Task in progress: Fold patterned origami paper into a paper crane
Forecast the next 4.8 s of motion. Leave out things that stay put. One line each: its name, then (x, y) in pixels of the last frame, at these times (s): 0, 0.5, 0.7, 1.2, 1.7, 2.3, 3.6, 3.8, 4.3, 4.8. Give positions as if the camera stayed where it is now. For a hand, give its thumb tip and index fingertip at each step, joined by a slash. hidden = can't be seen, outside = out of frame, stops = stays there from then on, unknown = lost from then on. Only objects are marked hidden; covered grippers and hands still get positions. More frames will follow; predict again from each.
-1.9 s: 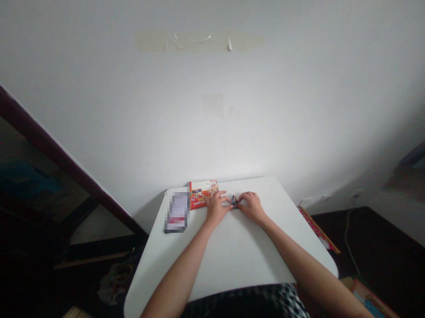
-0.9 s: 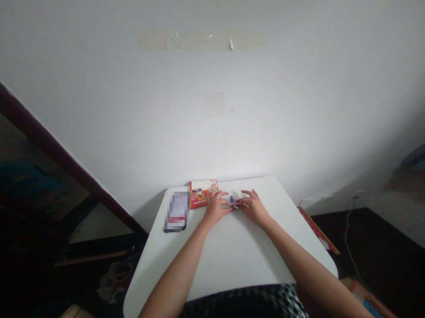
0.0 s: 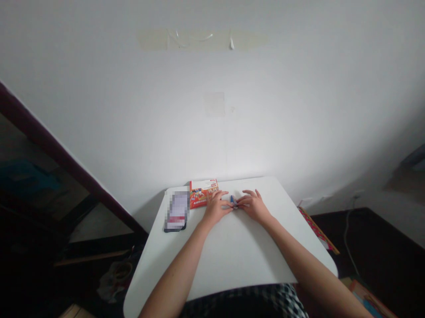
blue patterned origami paper: (233, 203) (233, 203) (234, 203) (234, 204) (235, 205) (234, 204) (233, 204) (233, 204) (231, 204) (239, 196)
left hand: (232, 209)/(233, 207) (231, 210)/(233, 207) (231, 210)/(233, 207) (233, 208)/(232, 208) (234, 211)/(233, 208) (233, 209)/(234, 206) (231, 209)/(232, 207) (229, 205)/(230, 197) (230, 208)/(229, 201) (227, 201)/(226, 192)
right hand: (239, 206)/(236, 207) (239, 206)/(235, 207) (240, 207)/(236, 207) (238, 206)/(239, 207) (238, 207)/(238, 205) (238, 207)/(237, 206) (239, 205)/(238, 202) (239, 205)/(237, 203) (238, 205)/(237, 204) (244, 199)/(242, 198)

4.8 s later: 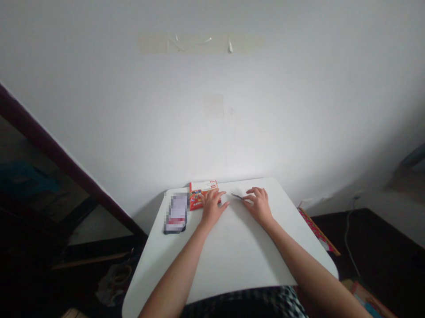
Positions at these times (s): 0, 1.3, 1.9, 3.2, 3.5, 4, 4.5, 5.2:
blue patterned origami paper: (238, 197) (235, 204) stops
left hand: (227, 202)/(225, 193) (232, 208)/(232, 201) (232, 208)/(231, 205) (232, 208)/(232, 206) stops
right hand: (244, 200)/(242, 200) (238, 207)/(236, 200) (239, 207)/(238, 203) (238, 206)/(236, 203) (239, 206)/(236, 205) (239, 206)/(235, 207) stops

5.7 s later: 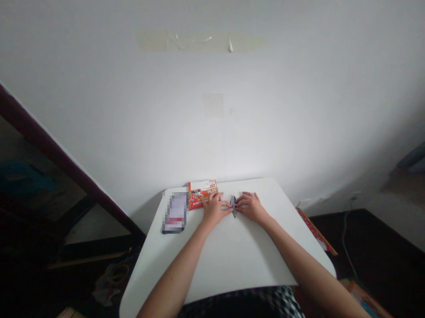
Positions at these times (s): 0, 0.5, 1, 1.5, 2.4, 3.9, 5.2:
right hand: (236, 209)/(234, 208) (237, 207)/(235, 205) (237, 208)/(233, 206) (238, 209)/(236, 207) (236, 207)/(237, 207) (238, 209)/(236, 207) (236, 208)/(236, 200)

